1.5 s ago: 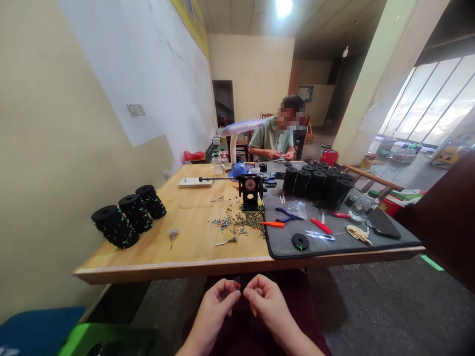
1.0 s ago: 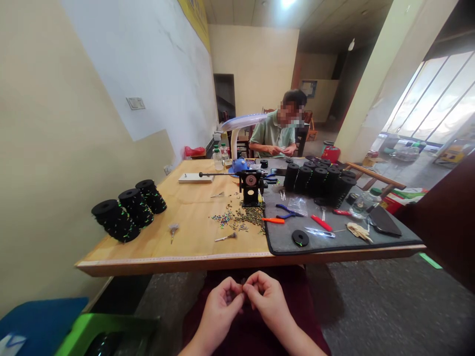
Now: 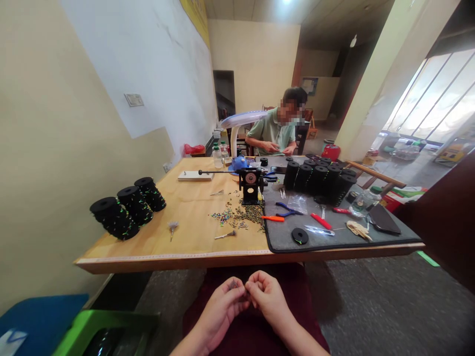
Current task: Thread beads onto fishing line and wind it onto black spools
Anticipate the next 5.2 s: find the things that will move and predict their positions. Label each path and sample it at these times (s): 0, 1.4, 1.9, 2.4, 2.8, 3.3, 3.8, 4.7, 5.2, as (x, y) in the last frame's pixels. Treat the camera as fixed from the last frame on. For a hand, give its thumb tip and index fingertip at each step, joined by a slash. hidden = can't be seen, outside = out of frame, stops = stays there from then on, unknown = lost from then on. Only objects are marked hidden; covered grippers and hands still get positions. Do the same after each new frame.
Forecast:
brown tapered bundle of line stoppers: (245, 292) (244, 284) (244, 291) (238, 291) (236, 287) (233, 281) (217, 269) hidden hidden
left hand: (245, 287)/(242, 292) (244, 284)/(241, 290) (250, 289)/(247, 296) (247, 295)/(246, 294) (249, 290)/(250, 295) (238, 270)/(240, 275) (211, 255)/(215, 255) (250, 279)/(248, 284) (249, 279)/(246, 287)
right hand: (244, 281)/(251, 288) (245, 284)/(252, 293) (252, 275)/(256, 285) (254, 275)/(259, 286) (251, 277)/(257, 287) (249, 290)/(249, 295) (257, 287)/(260, 291) (252, 290)/(257, 294) (245, 284)/(248, 289)

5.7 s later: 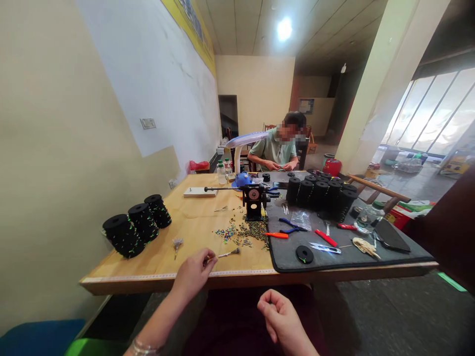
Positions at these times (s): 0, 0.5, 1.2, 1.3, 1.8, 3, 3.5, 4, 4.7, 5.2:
brown tapered bundle of line stoppers: (207, 262) (206, 249) stops
dark-tipped bundle of line stoppers with white stem: (229, 253) (229, 253) (229, 253) (229, 253) (238, 270) (255, 320) (253, 317) (246, 314) (244, 309) (249, 312)
left hand: (219, 262)/(217, 265) (244, 268)/(245, 266) (254, 291)/(253, 299) (246, 273)/(247, 277) (241, 273)/(244, 270) (260, 313)/(257, 319) (261, 312)/(257, 317) (256, 306)/(250, 314) (256, 306)/(250, 313) (255, 311)/(253, 320)
right hand: (258, 299)/(262, 309) (266, 292)/(266, 301) (257, 304)/(260, 316) (258, 300)/(262, 312) (266, 293)/(268, 304) (254, 301)/(259, 311) (255, 300)/(260, 311) (252, 311)/(256, 324) (252, 312)/(257, 324) (254, 304)/(256, 313)

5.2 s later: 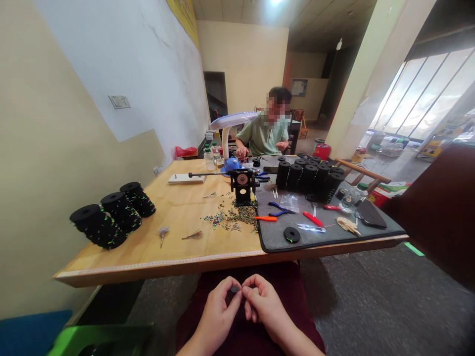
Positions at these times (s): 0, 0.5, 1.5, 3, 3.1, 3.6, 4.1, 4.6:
dark-tipped bundle of line stoppers with white stem: (235, 293) (234, 296) (218, 280) hidden hidden hidden hidden (214, 240)
left hand: (243, 289)/(241, 297) (245, 291)/(241, 297) (229, 271)/(228, 273) (220, 246)/(222, 250) (218, 241)/(221, 241) (231, 228)/(234, 229) (232, 225)/(235, 229) (241, 278)/(236, 275)
right hand: (242, 284)/(244, 291) (248, 277)/(254, 288) (248, 297)/(250, 298) (243, 276)/(251, 282) (248, 271)/(253, 279) (255, 268)/(257, 277) (255, 268)/(257, 277) (241, 282)/(244, 293)

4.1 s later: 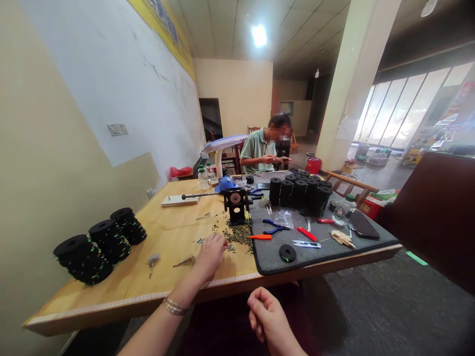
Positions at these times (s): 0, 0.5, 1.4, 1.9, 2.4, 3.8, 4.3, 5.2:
left hand: (225, 247)/(228, 251) (235, 307)/(231, 303) (234, 304)/(230, 305) (235, 309)/(233, 303) (236, 306)/(237, 304) (237, 307)/(236, 304) (237, 310)/(237, 311) (221, 295)/(217, 302)
right hand: (249, 294)/(252, 304) (235, 312)/(239, 325) (238, 309)/(244, 319) (236, 311)/(242, 324) (235, 311)/(242, 325) (236, 311)/(242, 324) (236, 306)/(241, 315) (247, 309)/(244, 316)

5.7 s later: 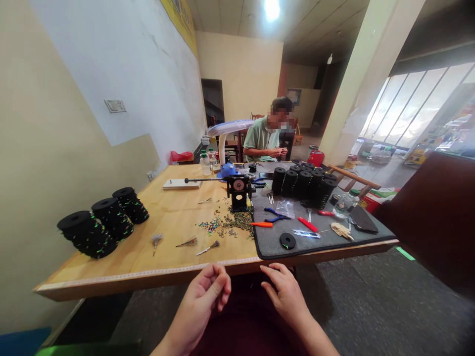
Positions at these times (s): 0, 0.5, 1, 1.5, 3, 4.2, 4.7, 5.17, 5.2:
dark-tipped bundle of line stoppers with white stem: (209, 247) (209, 247) (209, 247) (214, 245) (235, 306) (231, 298) stops
left hand: (227, 274)/(224, 283) (231, 289)/(226, 302) (219, 262)/(219, 269) (214, 249)/(219, 243) (243, 297)/(239, 302) (237, 296)/(235, 302) (240, 299)/(239, 307) stops
right hand: (266, 282)/(260, 271) (227, 302)/(228, 304) (242, 288)/(246, 295) (254, 278)/(258, 287) (239, 289)/(245, 299) (237, 297)/(244, 308) (238, 292)/(243, 300) (244, 285)/(248, 294) (244, 285)/(248, 294)

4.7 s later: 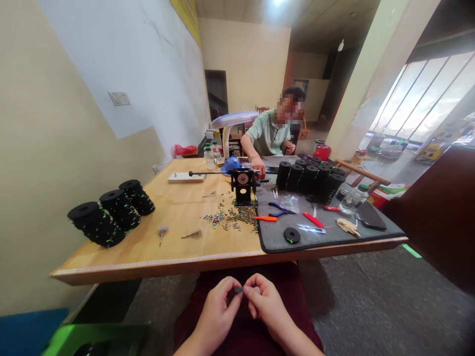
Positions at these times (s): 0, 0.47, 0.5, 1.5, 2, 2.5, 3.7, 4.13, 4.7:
brown tapered bundle of line stoppers: (192, 233) (192, 233) (192, 233) (192, 233) (192, 233) (192, 233) hidden (181, 233) (236, 285)
dark-tipped bundle of line stoppers with white stem: (237, 293) (236, 293) (235, 293) (227, 293) (214, 287) (225, 294) (208, 237) stops
left hand: (243, 291)/(242, 298) (245, 293)/(242, 300) (245, 293)/(242, 300) (244, 290)/(242, 296) (226, 278)/(228, 279) (246, 285)/(246, 290) (206, 239)/(212, 229) (187, 237)/(190, 234) (241, 290)/(234, 295)
right hand: (242, 284)/(247, 291) (248, 278)/(252, 286) (248, 278)/(252, 286) (242, 286)/(246, 292) (253, 293)/(255, 296) (249, 290)/(252, 297) (253, 273)/(255, 281) (253, 272)/(254, 281) (242, 279)/(245, 288)

